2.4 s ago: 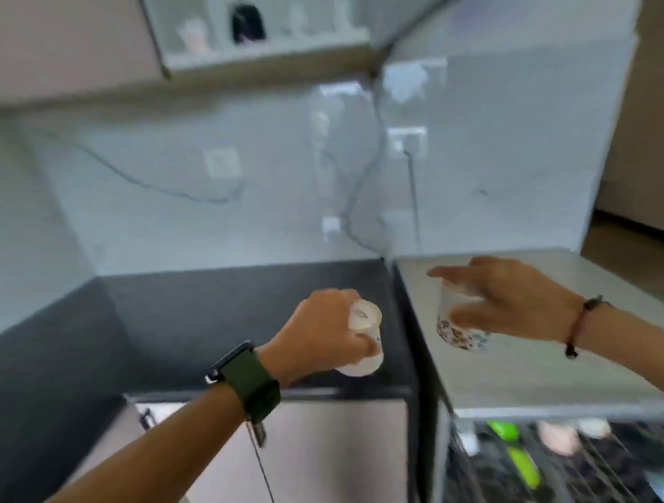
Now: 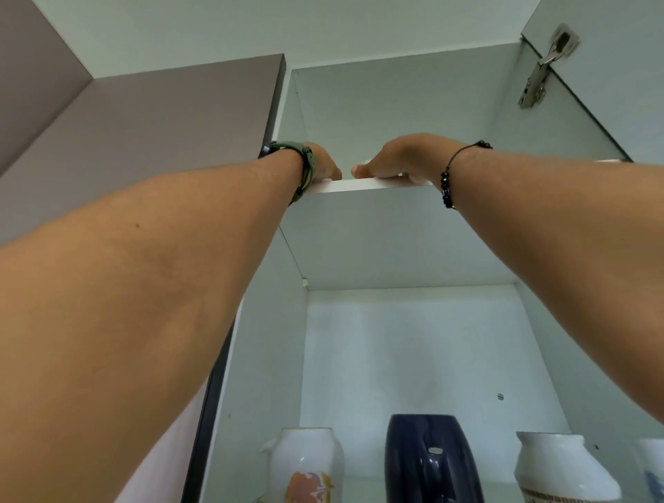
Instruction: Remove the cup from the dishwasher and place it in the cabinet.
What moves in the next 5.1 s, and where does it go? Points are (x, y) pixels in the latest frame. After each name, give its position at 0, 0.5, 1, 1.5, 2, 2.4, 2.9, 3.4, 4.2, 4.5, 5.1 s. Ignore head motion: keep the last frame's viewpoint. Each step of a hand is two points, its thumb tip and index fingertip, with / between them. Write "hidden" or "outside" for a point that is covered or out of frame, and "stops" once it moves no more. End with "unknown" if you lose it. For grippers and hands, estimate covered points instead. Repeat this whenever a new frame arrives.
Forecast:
left hand: (340, 176)/(327, 182) (365, 183)/(345, 169) unknown
right hand: (355, 164)/(377, 175) (447, 177)/(444, 180) unknown

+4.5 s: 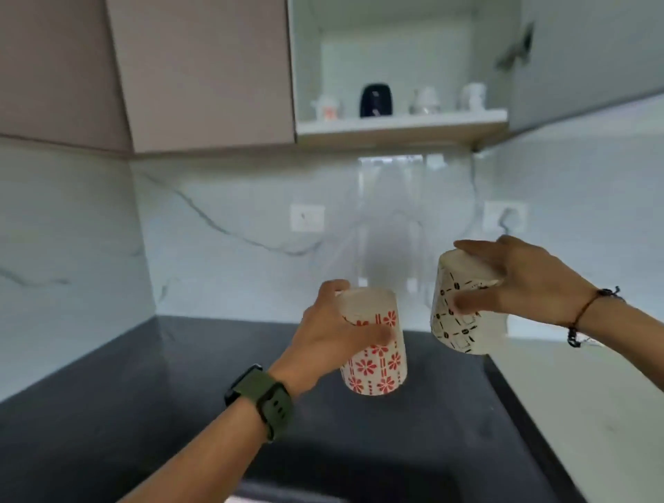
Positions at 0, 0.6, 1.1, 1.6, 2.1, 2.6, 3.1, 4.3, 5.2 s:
white mug with red flowers: (371, 341) (322, 143) outside outside outside outside outside outside hidden
cream mug with black geometric pattern: (467, 303) (371, 136) outside outside outside outside outside outside hidden
left hand: (397, 338)/(363, 290) (331, 115)/(302, 90) outside outside outside outside outside unknown
right hand: (452, 308)/(452, 245) (358, 120)/(379, 93) outside outside outside outside outside unknown

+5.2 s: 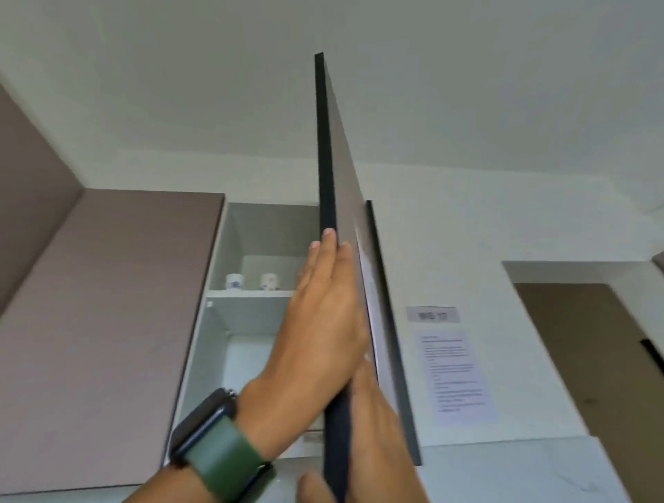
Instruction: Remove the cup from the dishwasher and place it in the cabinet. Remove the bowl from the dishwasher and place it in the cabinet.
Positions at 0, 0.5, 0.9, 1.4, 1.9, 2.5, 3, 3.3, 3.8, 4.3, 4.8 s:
cabinet door with paper drawing: hidden hidden hidden (309, 328) (292, 335) (278, 362) stops

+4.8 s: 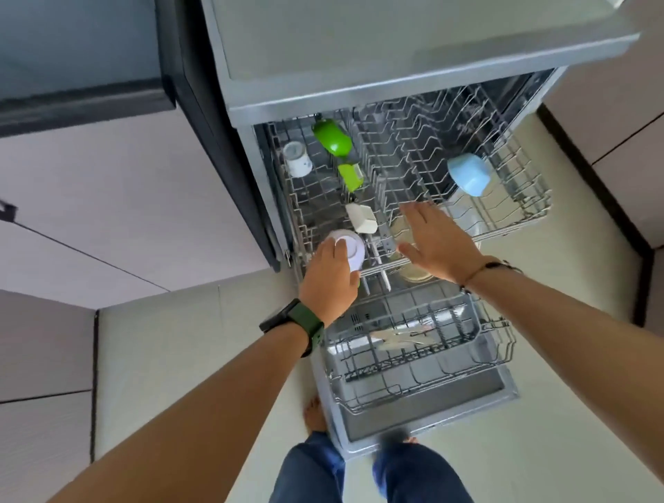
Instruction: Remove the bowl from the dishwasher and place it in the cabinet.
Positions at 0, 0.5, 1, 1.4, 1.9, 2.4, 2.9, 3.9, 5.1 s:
small white gold-rimmed cup with blue flowers: (297, 159) (297, 159) (311, 155) (324, 151) (309, 176) hidden hidden outside hidden
small square green bowl: (351, 176) (351, 176) (349, 177) (360, 170) (379, 173) hidden hidden outside hidden
left hand: (353, 268)/(343, 237) (327, 197)/(319, 172) (307, 158)/(300, 137) (326, 171)/(315, 131) (315, 197)/(302, 150) unknown
right hand: (397, 243)/(404, 207) (366, 198)/(362, 168) (355, 192)/(345, 158) (357, 191)/(356, 157) (374, 205)/(362, 158) outside unknown

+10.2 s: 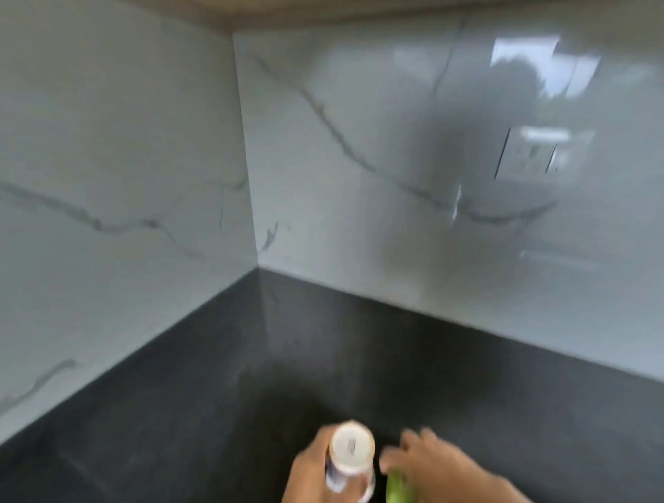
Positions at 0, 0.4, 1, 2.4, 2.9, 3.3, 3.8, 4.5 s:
small white gold-rimmed cup with blue flowers: (351, 459) outside outside outside outside hidden hidden hidden
small square green bowl: (400, 487) outside outside outside outside hidden hidden hidden
left hand: (364, 443)/(360, 430) (372, 37)/outside outside outside unknown
right hand: (383, 480)/(374, 457) (501, 80)/outside outside outside outside unknown

